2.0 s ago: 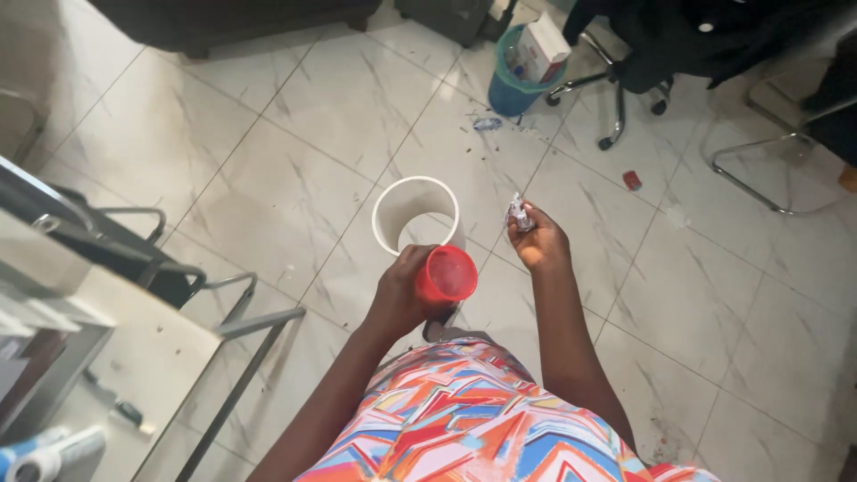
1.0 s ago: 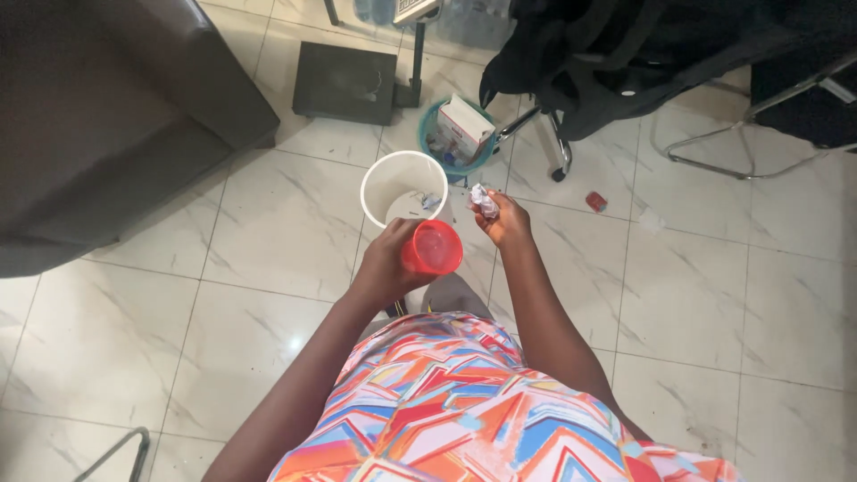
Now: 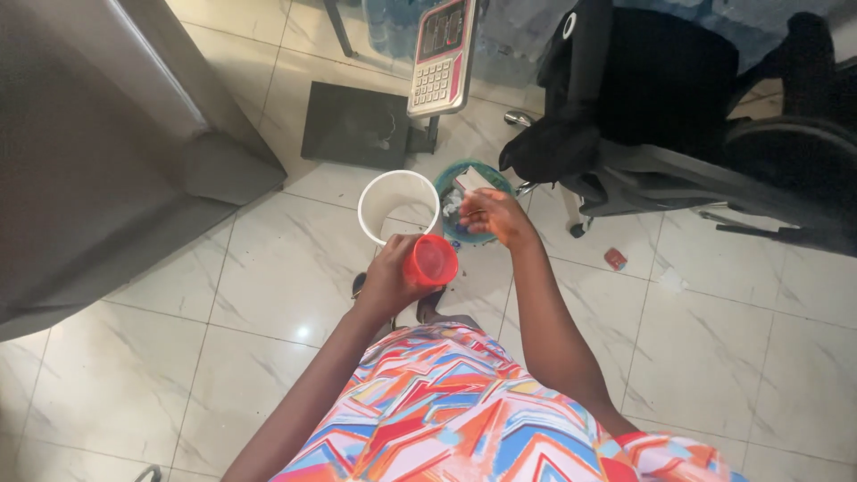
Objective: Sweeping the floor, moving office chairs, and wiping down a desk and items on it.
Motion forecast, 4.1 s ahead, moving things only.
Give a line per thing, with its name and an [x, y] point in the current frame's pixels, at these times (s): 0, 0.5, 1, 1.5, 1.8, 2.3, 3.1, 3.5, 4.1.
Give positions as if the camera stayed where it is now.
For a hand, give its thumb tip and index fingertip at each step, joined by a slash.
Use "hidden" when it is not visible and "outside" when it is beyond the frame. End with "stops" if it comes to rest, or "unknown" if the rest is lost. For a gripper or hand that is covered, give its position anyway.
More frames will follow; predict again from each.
white plastic container: [399, 210] [413, 176] [396, 190] [386, 196] [388, 192] [392, 198] [498, 264] [557, 442] outside
red plastic cup: [431, 261] [467, 223] [492, 226] [460, 195] stops
left hand: [440, 286]/[426, 236] [448, 261]/[440, 203] [435, 267]/[425, 211] [428, 267]/[415, 213] [431, 264]/[420, 212] [429, 266]/[423, 220] [471, 315]/[494, 295] [512, 445]/[525, 455] outside
right hand: [472, 192]/[468, 200] [482, 208]/[475, 203] [501, 223]/[503, 225] [492, 196]/[494, 204] [481, 210]/[483, 213] [451, 168]/[449, 182] [566, 350]/[558, 345] outside outside

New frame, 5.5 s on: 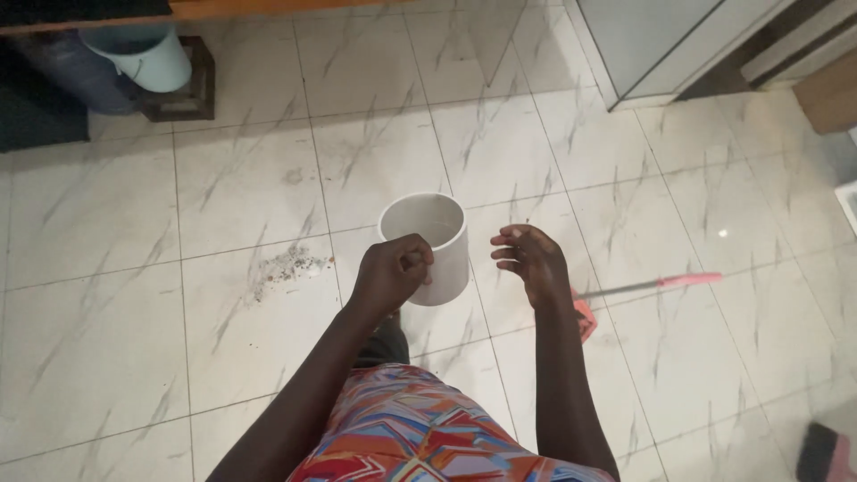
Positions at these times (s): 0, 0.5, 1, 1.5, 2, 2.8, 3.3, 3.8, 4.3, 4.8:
white plastic container: [424, 244] [417, 33] outside outside outside outside outside outside [567, 207] [638, 422]
green cloth: hidden outside outside outside outside outside outside [313, 69] [448, 248] [492, 449]
left hand: [421, 269]/[426, 263] [421, 53]/[425, 50] outside outside outside outside outside outside [573, 195]/[574, 188] [639, 399]/[637, 400]
right hand: [519, 232]/[507, 233] [473, 17]/[466, 27] outside outside outside outside [312, 4]/outside [312, 51]/[296, 58] [438, 230]/[421, 251] [471, 462]/[472, 475]

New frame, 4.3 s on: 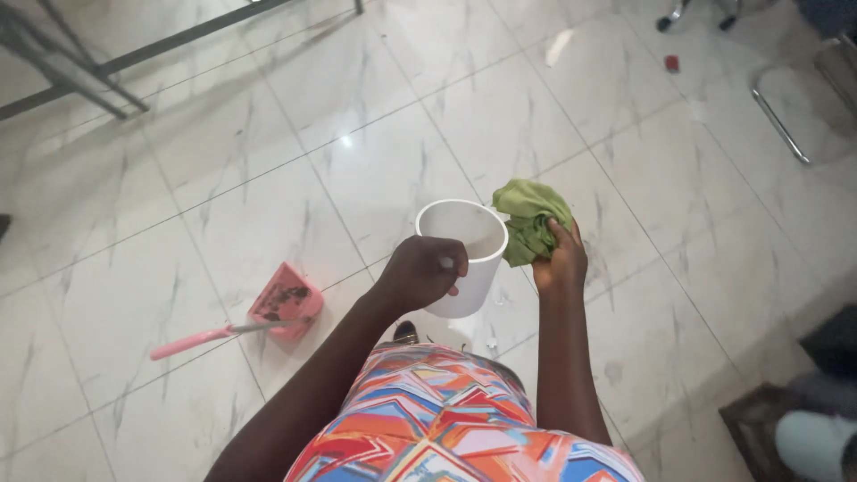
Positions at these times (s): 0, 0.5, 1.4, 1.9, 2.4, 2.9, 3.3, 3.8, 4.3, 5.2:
white plastic container: [462, 250] [358, 109] outside outside outside outside outside outside outside outside
green cloth: [530, 220] [430, 81] outside outside outside outside outside outside outside outside
left hand: [454, 273]/[458, 279] [340, 102]/[344, 100] outside outside outside outside outside outside outside outside
right hand: [554, 224]/[557, 204] [455, 60]/[444, 59] outside outside outside outside outside outside outside outside

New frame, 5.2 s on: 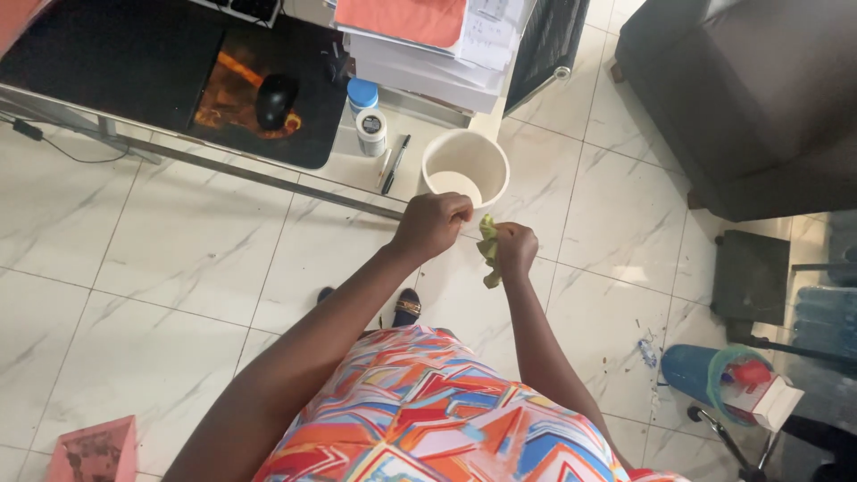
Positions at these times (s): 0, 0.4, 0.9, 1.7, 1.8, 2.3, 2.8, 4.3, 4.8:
white plastic container: [463, 171] [467, 151] [459, 145] stops
green cloth: [489, 250] [491, 257] [456, 247] [382, 197] [377, 199] [353, 187] [344, 177] [350, 179] [392, 205]
bottle with white cap: [371, 131] [371, 131] [371, 131] [374, 132] [376, 135] [311, 96] [310, 68] [306, 55] [306, 55]
bottle with blue cap: [363, 96] [363, 96] [363, 96] [363, 96] [363, 96] [363, 96] [363, 96] [300, 86] [301, 87]
left hand: [458, 217]/[463, 217] [464, 189]/[467, 194] [446, 182]/[451, 181] [388, 152]/[345, 109] [388, 150]/[354, 117] [326, 105]/[304, 80] [320, 88]/[290, 52] [306, 103]/[280, 70] [359, 163]/[349, 155]
right hand: [502, 231]/[493, 229] [510, 240]/[502, 231] [474, 227]/[461, 218] [405, 158]/[392, 175] [405, 161]/[388, 178] [396, 153]/[372, 168] [381, 141]/[361, 158] [386, 144]/[369, 158] [433, 182]/[412, 188]

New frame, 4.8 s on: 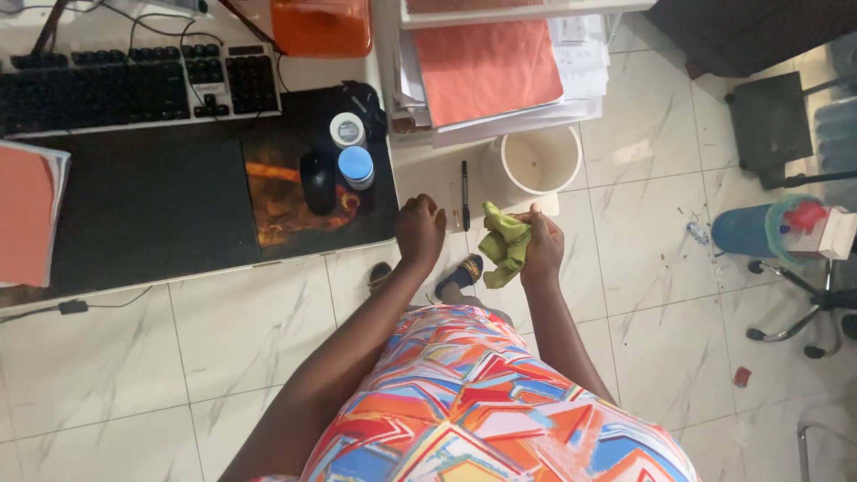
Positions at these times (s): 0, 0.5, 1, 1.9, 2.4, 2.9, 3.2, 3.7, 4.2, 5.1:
green cloth: [505, 244] [530, 248] [598, 249] [559, 256] [457, 193] [448, 172] [415, 167] [422, 216] [455, 152] [446, 227]
black pen: [465, 195] [465, 195] [465, 195] [470, 175] [405, 222] [379, 232] [376, 234] [376, 246] [370, 257] [424, 277]
small white stick: [455, 218] [494, 227] [534, 236] hidden hidden hidden hidden hidden hidden hidden
left hand: [441, 210]/[430, 208] [447, 209]/[438, 212] [528, 247]/[519, 247] [462, 188]/[459, 188] [396, 209]/[394, 210] [382, 223]/[379, 226] [380, 220]/[378, 223] [382, 231]/[380, 234] [377, 239]/[373, 241] [412, 253]/[410, 254]
right hand: [538, 206]/[517, 219] [567, 218]/[544, 229] [651, 231]/[623, 235] [592, 224]/[572, 228] [456, 196]/[470, 175] [423, 159]/[445, 130] [407, 174]/[397, 145] [421, 230]/[402, 220] [451, 155]/[448, 133] [453, 246]/[425, 231]

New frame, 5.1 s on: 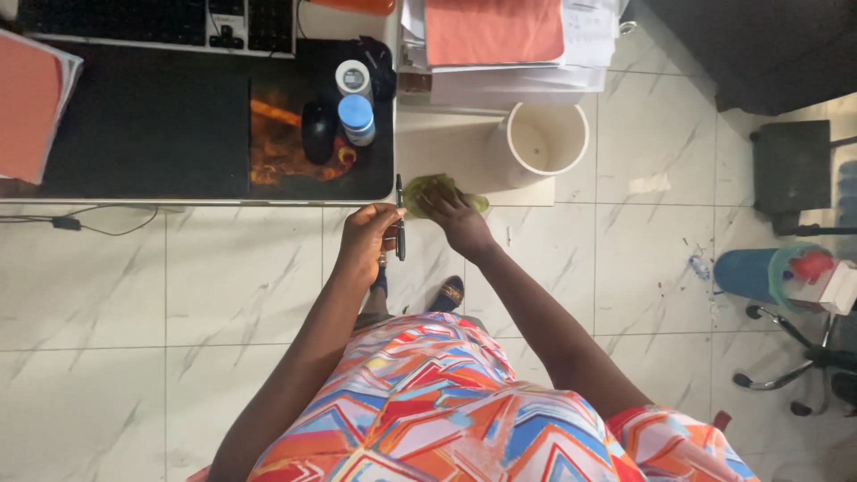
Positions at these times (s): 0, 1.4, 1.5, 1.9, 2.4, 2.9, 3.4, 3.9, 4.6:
green cloth: [439, 195] [548, 255] [547, 255] [526, 251] [500, 216] [464, 191] [490, 188] [527, 214] [472, 193]
bottle with blue cap: [356, 118] [356, 118] [356, 118] [356, 118] [356, 118] [359, 118] [387, 133] [472, 120] [472, 122]
black pen: [399, 217] [483, 169] [481, 168] [487, 164] [475, 151] [475, 151] [475, 151] [475, 151] hidden
left hand: [399, 210]/[397, 211] [462, 159]/[460, 159] [464, 159]/[459, 160] [474, 154]/[466, 154] [433, 150]/[418, 149] [385, 127]/[332, 114] [404, 140]/[367, 123] [482, 134]/[453, 99] [374, 106]/[354, 69]
right hand: [443, 217]/[418, 196] [572, 240]/[565, 226] [570, 240]/[563, 225] [549, 234]/[542, 220] [520, 207]/[511, 187] [484, 181]/[473, 160] [511, 184]/[504, 153] [552, 212]/[547, 183] [494, 184]/[485, 149]

